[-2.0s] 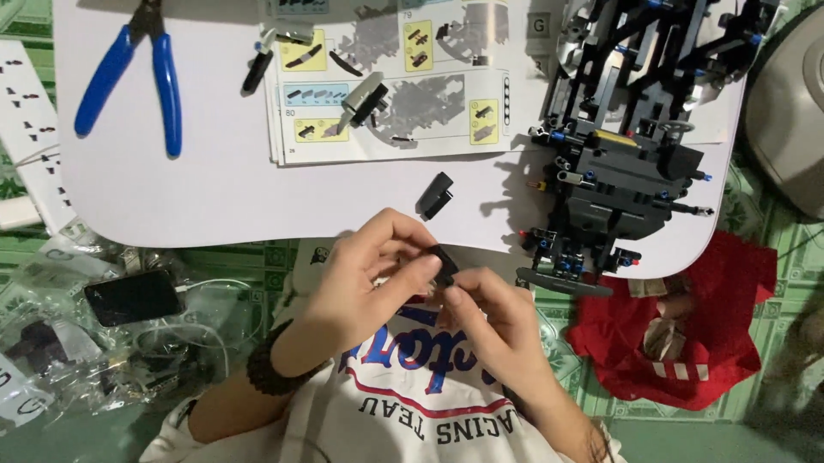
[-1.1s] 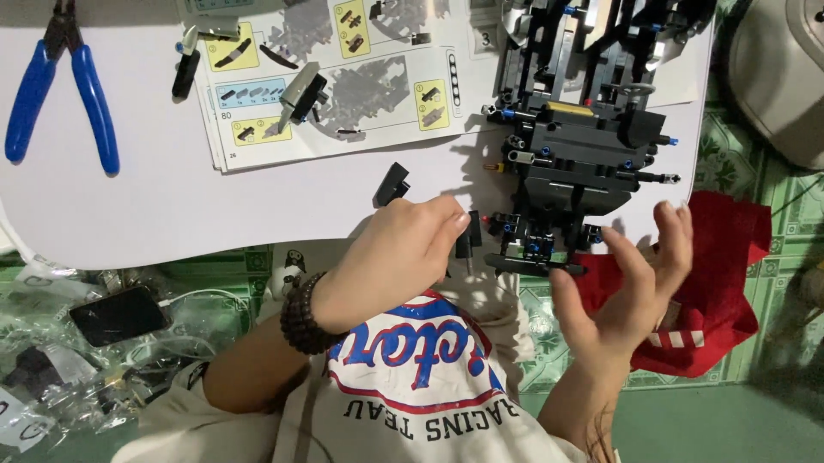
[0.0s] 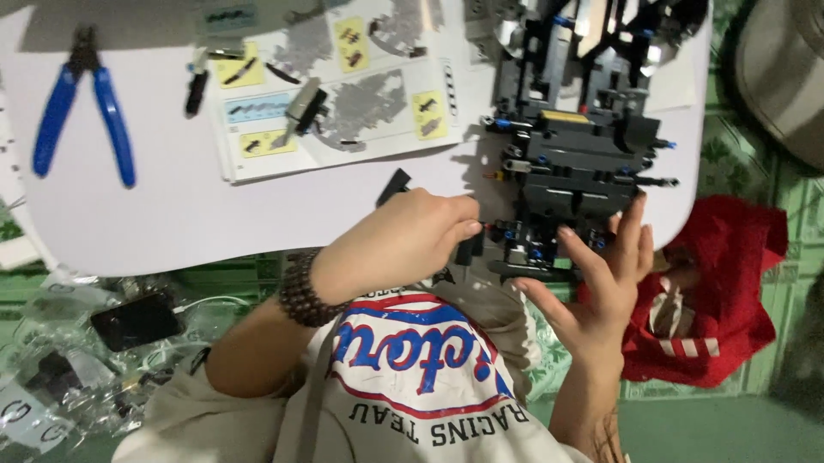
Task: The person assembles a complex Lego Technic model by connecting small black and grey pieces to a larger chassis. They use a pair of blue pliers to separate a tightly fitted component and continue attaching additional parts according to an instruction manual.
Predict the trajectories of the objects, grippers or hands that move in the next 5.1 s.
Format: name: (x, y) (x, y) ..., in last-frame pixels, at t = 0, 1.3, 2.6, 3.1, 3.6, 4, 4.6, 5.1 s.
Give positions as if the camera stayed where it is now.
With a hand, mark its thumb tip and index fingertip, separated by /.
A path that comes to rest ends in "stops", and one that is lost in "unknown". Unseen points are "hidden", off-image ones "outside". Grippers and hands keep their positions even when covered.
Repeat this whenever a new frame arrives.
black Lego Technic car chassis: (582, 116) (583, 114) (572, 118) (571, 114) (564, 120) stops
black Lego panel with grey pin: (470, 244) (472, 247) (492, 261) (481, 262) stops
white and black Lego panel assembly: (305, 107) (305, 107) (305, 107) (305, 107) (305, 107) (316, 116) (476, 326) (475, 317)
left hand: (468, 230)/(459, 239) (448, 244)/(453, 254) (517, 305)/(458, 233) (471, 286)/(463, 225) (379, 204)/(360, 178) (305, 142)/(291, 110) (459, 342)/(477, 313) (448, 326)/(470, 299)
right hand: (514, 281)/(560, 233) (515, 286)/(564, 239) (511, 281)/(545, 234) (519, 275)/(553, 236) (520, 288)/(561, 245) (570, 315)/(585, 293) (496, 348)/(503, 329) (495, 339)/(501, 315)

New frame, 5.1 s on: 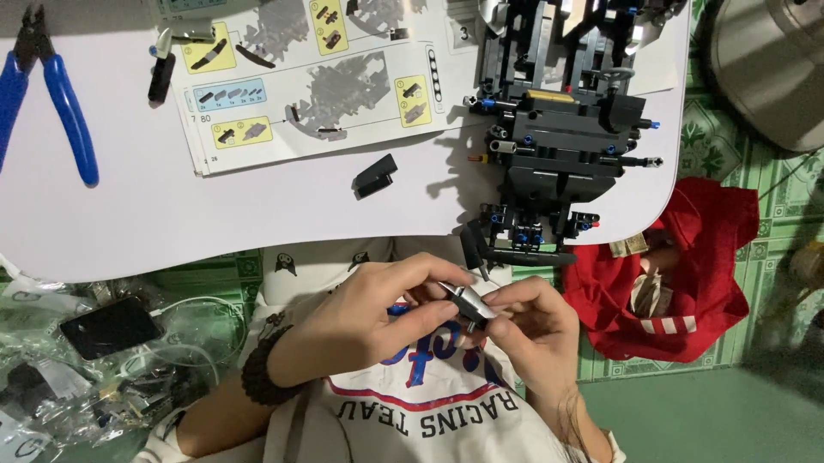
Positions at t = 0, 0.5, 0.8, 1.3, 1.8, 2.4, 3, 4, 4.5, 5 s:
black Lego panel with grey pin: (472, 246) (472, 246) (472, 246) (472, 246) (468, 242) (461, 239) (452, 233) stops
white and black Lego panel assembly: (470, 305) (474, 304) (472, 309) (496, 306) (507, 277) (500, 274) (479, 271) (480, 279) (470, 282) (465, 283)
left hand: (443, 315)/(465, 287) (431, 319)/(431, 324) (457, 354)/(431, 349) (438, 305)/(437, 311) (467, 265)/(468, 222) (453, 262)/(456, 210) (444, 255)/(452, 214) (440, 255)/(452, 216) (440, 295)/(434, 254) (440, 296)/(441, 261)
right hand: (490, 326)/(495, 302) (482, 326)/(483, 282) (484, 326)/(475, 300) (495, 322)/(501, 321) (505, 302)/(530, 258) (501, 297)/(516, 258) (484, 295)/(495, 262) (484, 292)/(499, 276) (484, 295)/(497, 272) (480, 305)/(500, 284)

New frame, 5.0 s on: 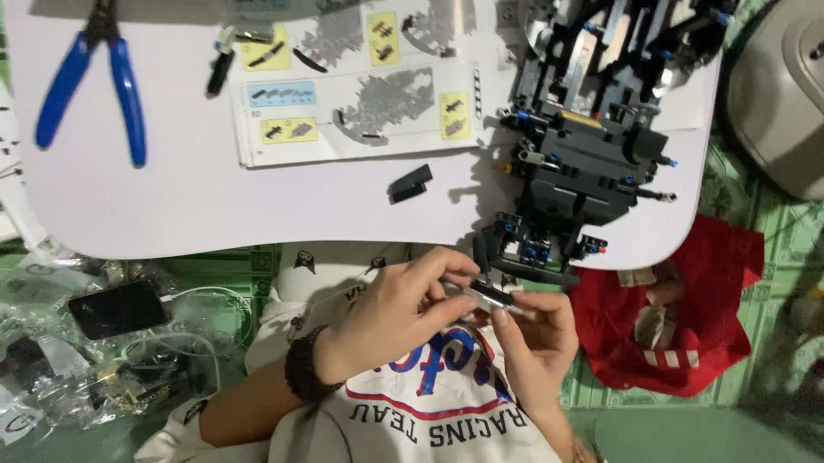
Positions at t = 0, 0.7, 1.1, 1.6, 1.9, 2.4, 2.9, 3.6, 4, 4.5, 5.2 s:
black Lego Technic car chassis: (595, 116) (595, 116) (595, 116) outside (617, 16) (647, 20) (647, 11) (628, 25) stops
black Lego panel with grey pin: (482, 250) (482, 250) (500, 254) (499, 191) (480, 192) (454, 172) stops
white and black Lego panel assembly: (491, 296) (500, 291) (536, 285) (520, 228) (511, 229) (464, 234) (332, 198) (440, 218) (439, 216) (446, 215) (446, 211)
left hand: (468, 306)/(471, 272) (470, 310)/(479, 268) (485, 302)/(490, 226) (476, 217)/(495, 177) (450, 225)/(471, 176) (439, 232)/(452, 217) (298, 170)/(322, 157) (415, 219)/(420, 207) (413, 212)/(418, 200) (414, 213)/(421, 201) (422, 218)/(429, 193)
right hand: (499, 318)/(521, 300) (516, 306)/(533, 284) (542, 298)/(560, 278) (542, 245)/(555, 216) (526, 256)/(547, 236) (471, 267)/(496, 239) (528, 224)/(510, 216) (503, 220)/(465, 210) (454, 245)/(461, 219) (466, 225)/(466, 217) (475, 223)/(471, 221)

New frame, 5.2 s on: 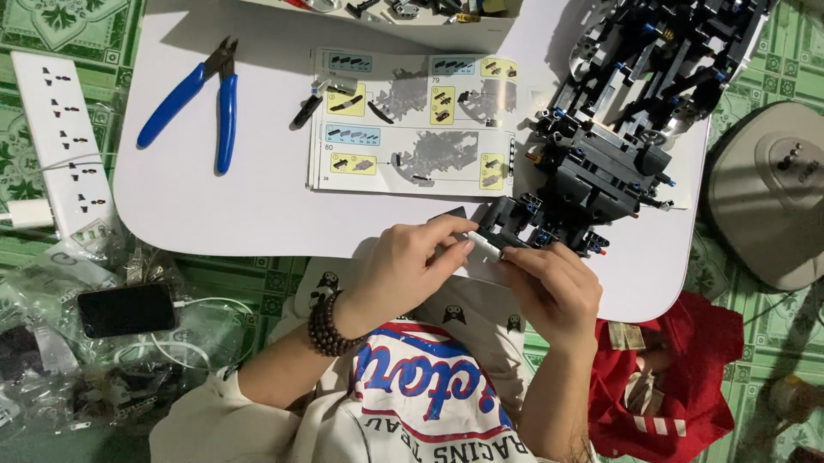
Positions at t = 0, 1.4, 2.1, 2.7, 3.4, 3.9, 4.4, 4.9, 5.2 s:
black Lego Technic car chassis: (624, 122) (624, 122) (624, 122) (624, 122) (624, 122) (624, 122) (640, 109) (625, 125) (616, 136)
white and black Lego panel assembly: (485, 243) (486, 244) (486, 245) (485, 271) (484, 273) (513, 282) (453, 156) stops
left hand: (468, 245)/(474, 227) (468, 245)/(473, 227) (469, 246)/(475, 226) (471, 254)/(471, 251) (469, 250)/(473, 243) (483, 243)/(463, 245) (460, 251)/(461, 270) (474, 236)/(466, 260) (477, 235)/(466, 259)
right hand: (506, 258)/(505, 254) (508, 256)/(506, 254) (508, 256)/(506, 254) (501, 283)/(505, 284) (496, 292)/(497, 286) (525, 305)/(535, 298) (494, 202)/(472, 178) (488, 229)/(477, 211) (491, 223)/(479, 210)

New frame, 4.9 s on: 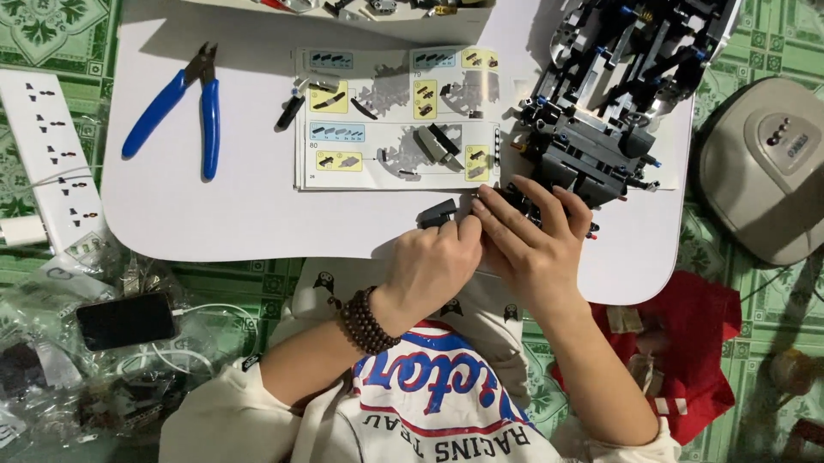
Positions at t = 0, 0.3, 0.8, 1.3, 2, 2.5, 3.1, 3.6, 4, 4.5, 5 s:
black Lego Technic car chassis: (609, 109) (602, 120) (594, 129) (598, 127) (650, 113) (646, 138) (639, 144) (593, 142) (589, 143) (585, 145) (582, 150)
blue-handled pliers: (185, 107) (185, 107) (185, 107) (185, 107) (185, 107) (259, 162) (489, 352) (444, 330) (441, 324) (444, 327) (459, 324)
left hand: (466, 227)/(460, 251) (469, 226)/(459, 250) (466, 225)/(459, 249) (460, 223)/(462, 240) (263, 126)/(186, 71) (269, 191)/(222, 136) (458, 370)/(504, 351) (433, 324)/(466, 331) (431, 319)/(463, 327) (441, 324)/(458, 330) (459, 334)/(466, 334)
right hand: (480, 219)/(467, 201) (482, 213)/(469, 200) (482, 211)/(470, 199) (486, 202)/(474, 190) (542, 239)/(535, 222) (540, 243)/(539, 226) (530, 239)/(534, 229) (484, 235)/(481, 219) (477, 234)/(473, 215) (469, 236)/(469, 214) (468, 239)/(464, 211)

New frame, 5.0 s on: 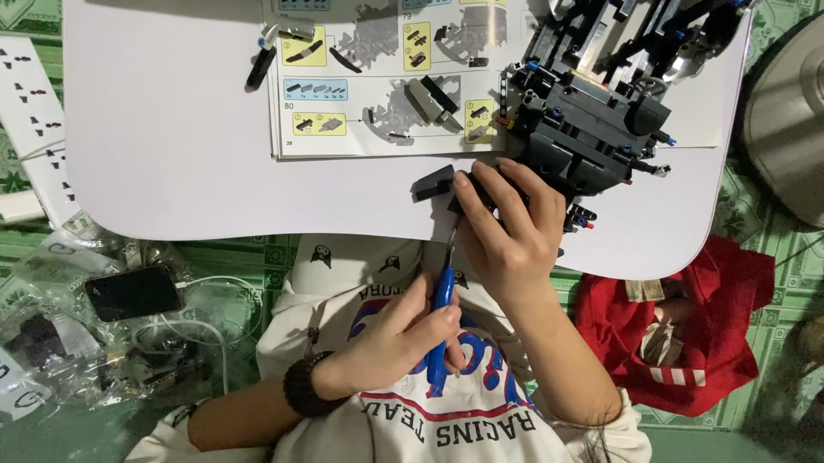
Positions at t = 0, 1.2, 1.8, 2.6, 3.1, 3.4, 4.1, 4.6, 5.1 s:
black Lego Technic car chassis: (605, 93) (601, 101) (592, 104) (579, 114) (568, 123) (569, 156) (604, 125) stops
blue-handled pliers: (443, 309) (472, 306) (466, 303) (462, 288) (468, 293) (447, 338) (430, 340) (437, 357) (461, 361)
black Lego panel with grey pin: (457, 205) (462, 208) hidden hidden hidden (444, 219) (456, 235) (500, 302) (540, 315)
left hand: (450, 313)/(460, 312) (462, 323)/(477, 315) (466, 317)/(471, 326) (469, 290)/(464, 310) (468, 300)/(461, 314) (450, 354)/(439, 352) (433, 365)/(443, 353) (442, 358)/(450, 318) (449, 366)/(459, 333)
right hand: (464, 206)/(456, 174) (470, 193)/(464, 173) (461, 211)/(437, 189) (460, 182)/(445, 163) (453, 184)/(445, 174) (469, 157)/(464, 143) (482, 297)/(476, 264) (488, 315)/(469, 289) (549, 320)/(516, 314)

